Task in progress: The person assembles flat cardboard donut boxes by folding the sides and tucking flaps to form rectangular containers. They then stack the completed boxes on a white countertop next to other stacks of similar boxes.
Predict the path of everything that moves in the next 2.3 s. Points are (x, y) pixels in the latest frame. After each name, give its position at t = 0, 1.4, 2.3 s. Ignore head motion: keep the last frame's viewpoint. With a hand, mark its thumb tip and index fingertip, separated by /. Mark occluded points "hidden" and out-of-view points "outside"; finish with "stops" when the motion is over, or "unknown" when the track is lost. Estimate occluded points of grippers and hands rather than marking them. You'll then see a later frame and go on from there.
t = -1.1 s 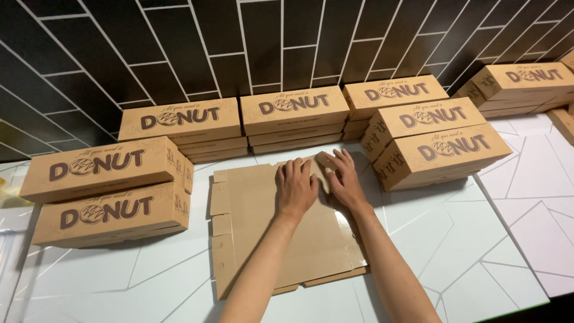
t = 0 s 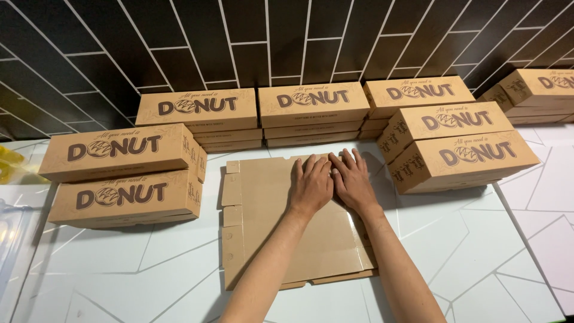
right hand: (336, 171)/(330, 156) (337, 169)/(334, 160) (345, 167)/(343, 160)

